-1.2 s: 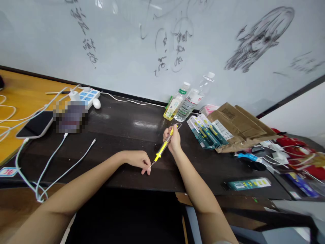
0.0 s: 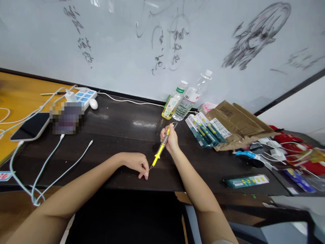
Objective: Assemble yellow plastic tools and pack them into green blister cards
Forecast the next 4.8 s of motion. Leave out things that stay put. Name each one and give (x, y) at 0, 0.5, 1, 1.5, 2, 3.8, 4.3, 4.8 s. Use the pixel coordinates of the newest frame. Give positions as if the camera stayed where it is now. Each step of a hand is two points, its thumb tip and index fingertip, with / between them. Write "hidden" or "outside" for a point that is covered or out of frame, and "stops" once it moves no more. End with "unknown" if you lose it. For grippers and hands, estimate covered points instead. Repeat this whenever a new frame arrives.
yellow plastic spring scale: (162, 147) (162, 147) (159, 148) (160, 143) (153, 133) (141, 134) (134, 130) (140, 133)
green and white tool package: (246, 181) (246, 181) (246, 181) (246, 181) (246, 181) (244, 181) (177, 134) (164, 148)
left hand: (149, 177)/(148, 182) (149, 177)/(149, 182) (150, 174)/(149, 178) (149, 160)/(151, 159) (142, 131)/(142, 141) (144, 132)/(142, 133) (136, 128)/(136, 128) (142, 131)/(143, 131)
right hand: (170, 123)/(166, 131) (170, 123)/(166, 132) (167, 124)/(163, 133) (169, 126)/(168, 124) (161, 130)/(161, 130) (239, 172)/(256, 168) (170, 135)/(193, 120) (155, 138)/(165, 121)

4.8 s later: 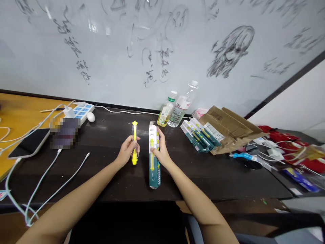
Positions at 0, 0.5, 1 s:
yellow plastic spring scale: (135, 142) (140, 125) (135, 136)
green and white tool package: (154, 155) (159, 173) (169, 152)
left hand: (136, 140)/(138, 140) (143, 122)/(143, 122) (137, 133)/(139, 133)
right hand: (150, 146)/(158, 129) (144, 155)/(145, 138) (170, 135)/(182, 125)

